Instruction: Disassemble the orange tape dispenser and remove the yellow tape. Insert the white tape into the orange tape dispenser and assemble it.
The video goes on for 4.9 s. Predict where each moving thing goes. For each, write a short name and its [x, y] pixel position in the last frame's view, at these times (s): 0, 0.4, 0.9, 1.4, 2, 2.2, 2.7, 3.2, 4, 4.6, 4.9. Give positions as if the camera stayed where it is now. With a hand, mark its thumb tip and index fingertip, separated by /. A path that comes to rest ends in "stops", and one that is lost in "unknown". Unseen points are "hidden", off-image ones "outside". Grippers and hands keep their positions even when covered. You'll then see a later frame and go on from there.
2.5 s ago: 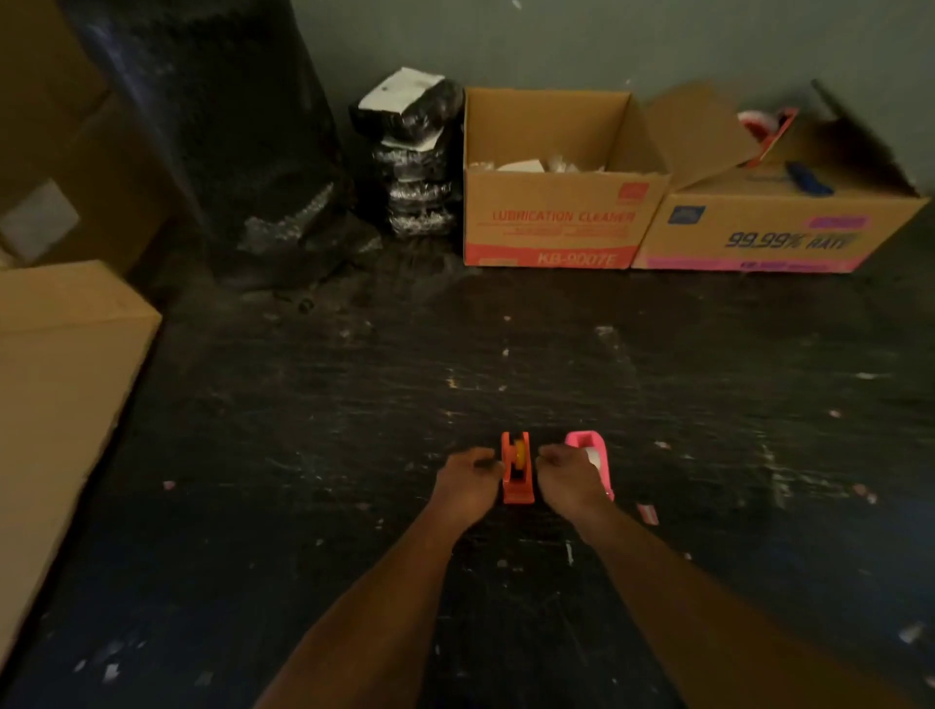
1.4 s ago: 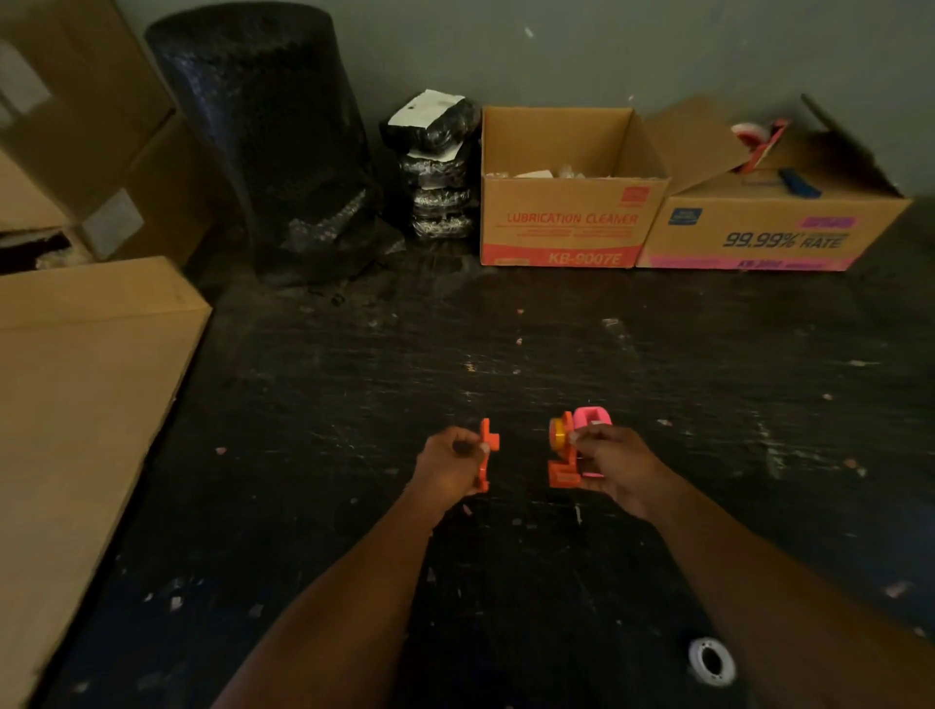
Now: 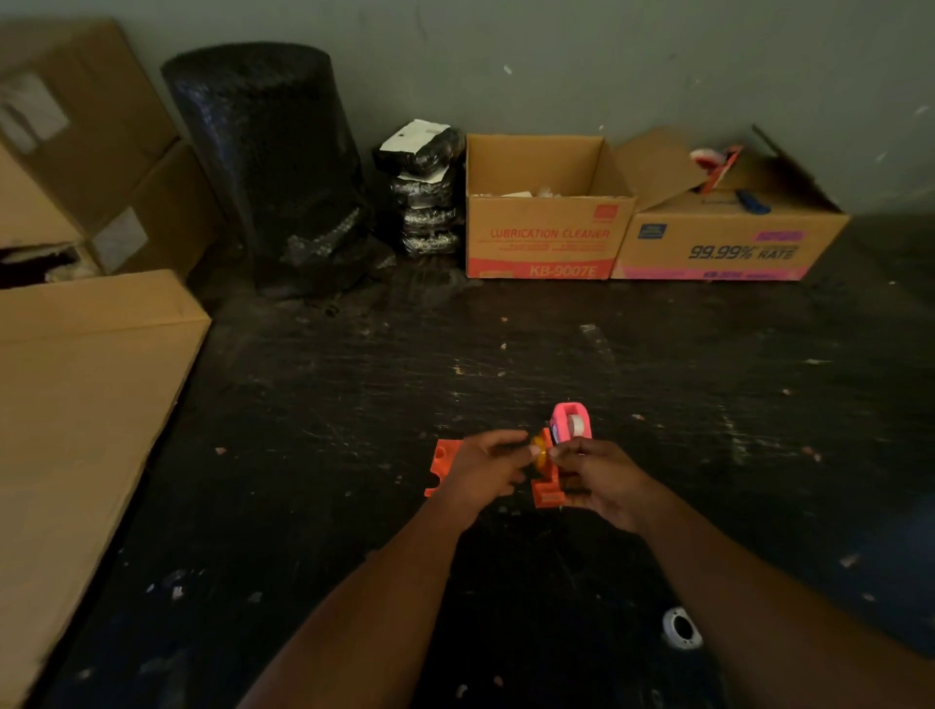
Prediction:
orange tape dispenser body: [548, 477] [584, 513] [607, 562] [725, 588] [717, 578] [652, 526] [549, 471] [534, 449] [531, 471] [528, 457] [532, 454]
orange dispenser side cover: [441, 465] [441, 465] [441, 465] [441, 465] [441, 465] [441, 465] [441, 465] [455, 447] [464, 471] [502, 453] [506, 451]
yellow tape roll: [538, 452] [557, 490] [537, 566] stops
white tape roll: [682, 629] [682, 629] [682, 629] [683, 626] [673, 552] [623, 501] [536, 442] [525, 430] [522, 452] [523, 435] [526, 432]
left hand: [537, 450]/[529, 430] [566, 502]/[554, 484] [549, 591]/[543, 540] [673, 646]/[664, 579] [685, 581]/[674, 545] [628, 525]/[623, 496] [536, 457]/[535, 435] [483, 444]/[459, 423] [463, 464]/[456, 456] [509, 435]/[510, 432] [505, 435]/[509, 436]
right hand: [552, 455]/[542, 453] [586, 496]/[580, 495] [606, 546]/[604, 544] [731, 571]/[724, 570] [724, 560]/[719, 560] [658, 509]/[651, 506] [551, 447]/[540, 448] [537, 431]/[530, 431] [535, 452]/[528, 452] [535, 438]/[525, 438] [540, 436]/[530, 437]

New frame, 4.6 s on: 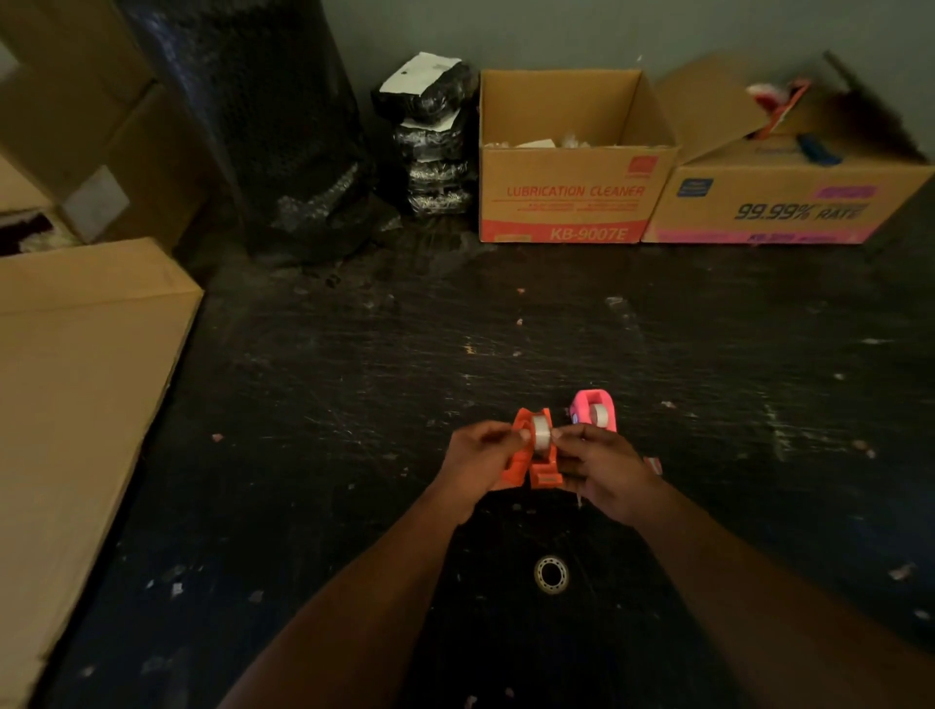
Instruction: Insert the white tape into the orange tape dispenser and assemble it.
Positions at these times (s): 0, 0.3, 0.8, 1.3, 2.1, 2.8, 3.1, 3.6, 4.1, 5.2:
orange tape dispenser body: [546, 459] [551, 455] [553, 450] [558, 443] [551, 446] [547, 445] [553, 441] [533, 454] [541, 457] [550, 464]
orange dispenser side cover: [517, 450] [521, 448] [524, 444] [528, 437] [525, 435] [529, 436] [536, 432] [517, 454] [529, 459] [537, 461]
white tape roll: [541, 433] [545, 429] [548, 423] [554, 415] [545, 421] [543, 420] [552, 418] [523, 436] [536, 438] [547, 444]
left hand: [526, 433]/[526, 429] [521, 433]/[525, 432] [528, 431]/[528, 427] [528, 425]/[529, 419] [530, 421]/[526, 419] [532, 420]/[529, 419] [530, 426]/[533, 421] [524, 427]/[506, 418] [528, 430]/[519, 423] [537, 442]/[531, 424]
right hand: [555, 438]/[543, 437] [560, 436]/[549, 435] [565, 432]/[553, 429] [570, 424]/[559, 419] [561, 427]/[553, 424] [557, 428]/[550, 427] [565, 426]/[555, 424] [540, 441]/[532, 438] [557, 442]/[545, 449] [553, 453]/[548, 472]

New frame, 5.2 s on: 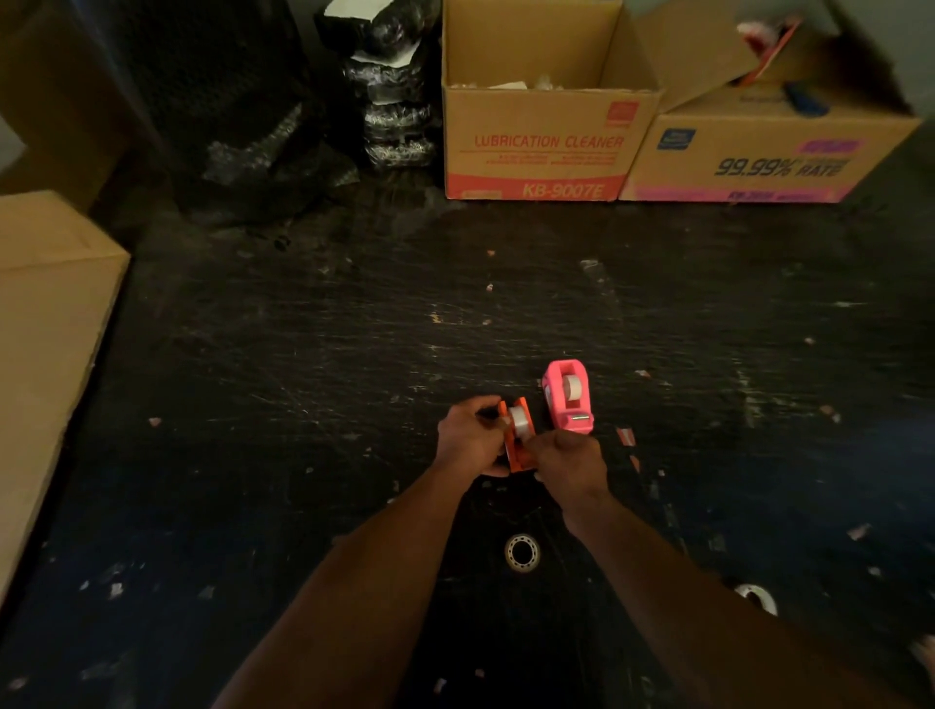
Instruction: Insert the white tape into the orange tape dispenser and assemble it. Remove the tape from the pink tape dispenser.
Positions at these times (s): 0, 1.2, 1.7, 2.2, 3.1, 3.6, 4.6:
orange tape dispenser body: [522, 440] [525, 441] [515, 420] [512, 417] hidden hidden [511, 398]
orange dispenser side cover: [508, 436] [510, 436] [500, 410] [499, 410] hidden hidden [503, 404]
white tape roll: [519, 421] [519, 422] [510, 396] [509, 396] hidden hidden [520, 406]
thin white tape roll: [571, 386] [571, 386] [571, 386] [573, 383] [574, 382] [586, 388] [611, 552]
small clear tape spindle: hidden hidden hidden hidden hidden [586, 389] [561, 506]
left hand: [508, 418]/[502, 398] [500, 420]/[492, 405] [492, 406]/[503, 390] [489, 389]/[494, 373] [553, 374]/[557, 360] [558, 376]/[565, 358] [557, 509]/[567, 494]
right hand: [525, 430]/[520, 450] [547, 429]/[532, 431] [525, 410]/[509, 415] [580, 392]/[575, 394] [566, 401]/[558, 373] [585, 400]/[577, 385] [602, 578]/[603, 538]

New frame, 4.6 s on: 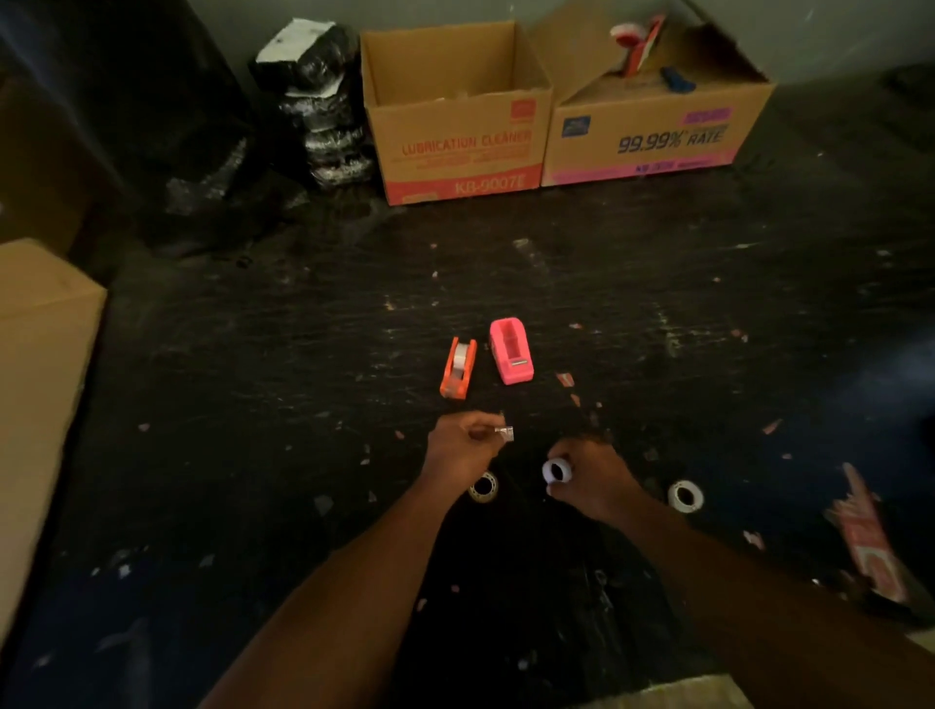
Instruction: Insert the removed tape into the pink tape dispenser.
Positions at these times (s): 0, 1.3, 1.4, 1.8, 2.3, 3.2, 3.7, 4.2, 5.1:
thin white tape roll: [557, 471] [528, 478] stops
white tape roll: [685, 497] [597, 429] [569, 422] [515, 406] [512, 351] [513, 332] stops
small clear tape spindle: [505, 434] [567, 432] [551, 423] [510, 407] [510, 355] [513, 337] [513, 335] hidden hidden
left hand: [503, 438]/[508, 422] [560, 440]/[560, 425] [543, 430]/[542, 415] [499, 413]/[503, 394] [507, 362]/[504, 353] [504, 346]/[507, 334] [499, 348]/[517, 332] [501, 357]/[513, 332] [511, 352]/[516, 333]
right hand: [550, 492]/[550, 462] [595, 431]/[590, 417] [572, 421]/[565, 407] [521, 409]/[512, 392] [517, 357]/[514, 344] [521, 343]/[516, 333] [520, 336]/[516, 332] [523, 334]/[516, 329] [512, 335]/[516, 350]

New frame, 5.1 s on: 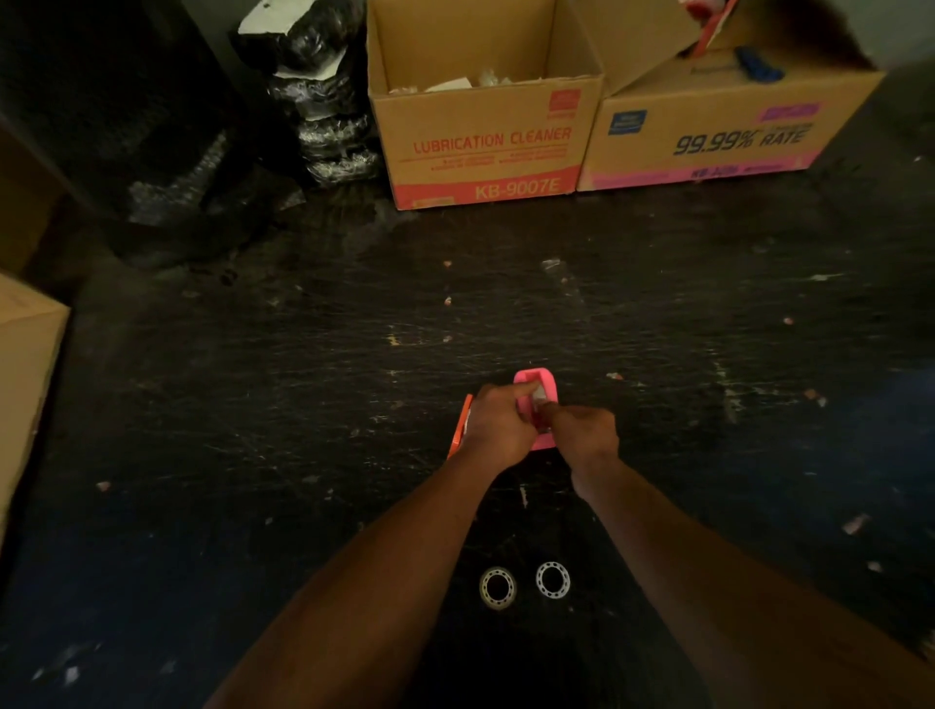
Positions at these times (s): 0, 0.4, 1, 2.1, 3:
left hand: [537, 419]/[544, 391] [536, 411]/[547, 388] [543, 423]/[538, 384] [468, 434]/[461, 420] [469, 428]/[469, 416]
right hand: [539, 395]/[543, 417] [537, 389]/[541, 409] [546, 428]/[539, 446] [483, 415]/[471, 424] [548, 404]/[550, 386]

